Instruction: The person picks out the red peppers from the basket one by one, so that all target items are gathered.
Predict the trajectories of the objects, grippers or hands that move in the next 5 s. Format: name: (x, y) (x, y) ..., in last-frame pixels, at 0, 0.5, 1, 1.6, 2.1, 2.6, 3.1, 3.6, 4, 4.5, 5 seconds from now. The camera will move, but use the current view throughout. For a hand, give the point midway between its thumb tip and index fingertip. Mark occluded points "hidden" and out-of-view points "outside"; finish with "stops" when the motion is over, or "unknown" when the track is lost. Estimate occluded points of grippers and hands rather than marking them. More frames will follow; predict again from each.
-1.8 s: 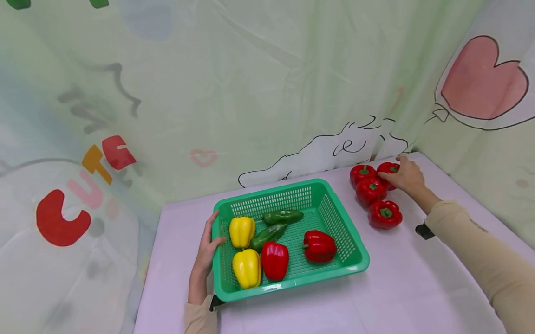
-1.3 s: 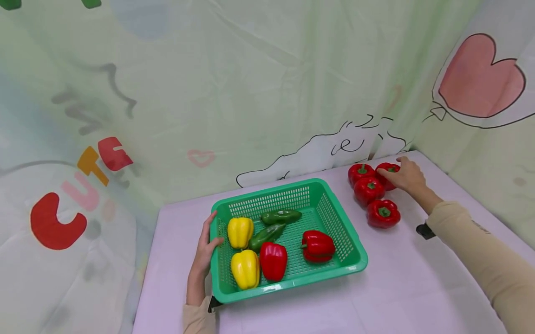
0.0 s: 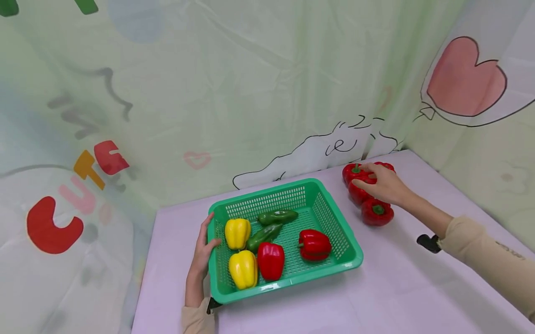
red bell pepper: (314, 245) (314, 245) (314, 245) (311, 246) (309, 244) (308, 237) (309, 226) (320, 216) (339, 201) (357, 187) (380, 180)
right hand: (369, 175) (338, 202) (316, 226) (314, 246) (314, 244) (315, 237) (319, 225) (331, 216) (350, 198) (371, 183) (394, 175)

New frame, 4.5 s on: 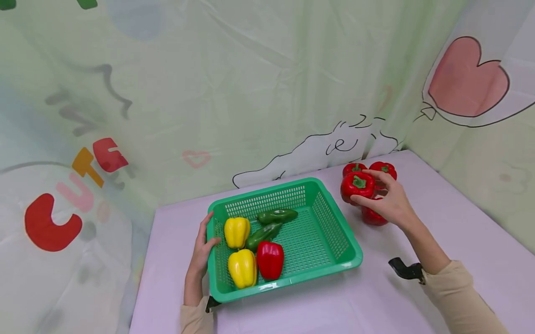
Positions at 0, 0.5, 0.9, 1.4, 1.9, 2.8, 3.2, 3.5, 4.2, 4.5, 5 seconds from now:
red bell pepper: (384, 172) (384, 172) (384, 172) (384, 172) (384, 172) (384, 172) (384, 172) (384, 172) (384, 172) (376, 164) (370, 160)
red bell pepper: (358, 187) (380, 180) (400, 178) (403, 187) (399, 192) (394, 192) stops
right hand: (371, 183) (394, 176) (414, 173) (418, 181) (413, 188) (409, 189) (410, 190) (412, 191) (412, 168) (401, 161) (385, 160)

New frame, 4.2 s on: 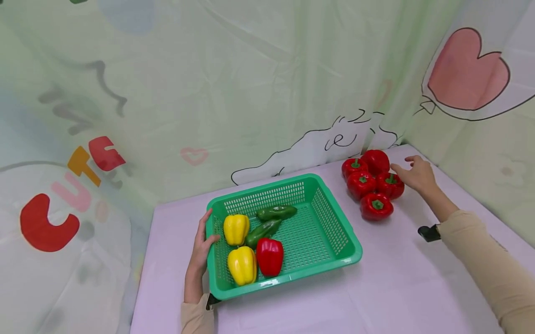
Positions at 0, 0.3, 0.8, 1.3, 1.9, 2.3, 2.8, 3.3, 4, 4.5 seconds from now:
right hand: (411, 163) (400, 157) (385, 156) (386, 155) (390, 159) (396, 160) (401, 159) (398, 158) (402, 154) (392, 154)

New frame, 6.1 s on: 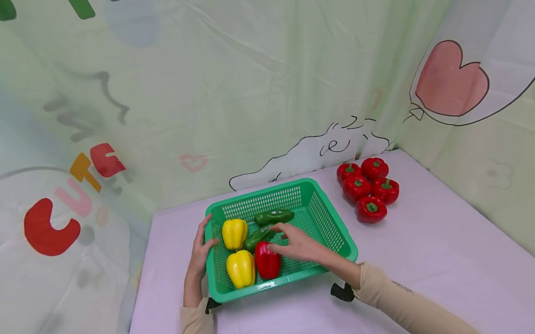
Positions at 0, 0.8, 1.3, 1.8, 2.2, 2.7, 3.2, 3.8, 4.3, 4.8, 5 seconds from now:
red bell pepper: (267, 260) (268, 260) (267, 261) (268, 259) (274, 250) (287, 238) (307, 226) (340, 203) (379, 190) (407, 190) (410, 194)
right hand: (282, 237) (277, 249) (277, 250) (276, 249) (282, 245) (297, 235) (318, 223) (355, 199) (395, 186) (421, 188) (424, 191)

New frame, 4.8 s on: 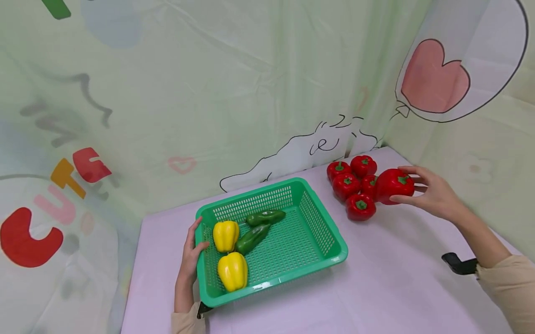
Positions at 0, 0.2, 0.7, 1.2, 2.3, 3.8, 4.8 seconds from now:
red bell pepper: (395, 187) (397, 190) (396, 195) (393, 199) (392, 206) stops
right hand: (408, 185) (410, 187) (408, 192) (405, 196) (402, 202) (403, 201) unknown

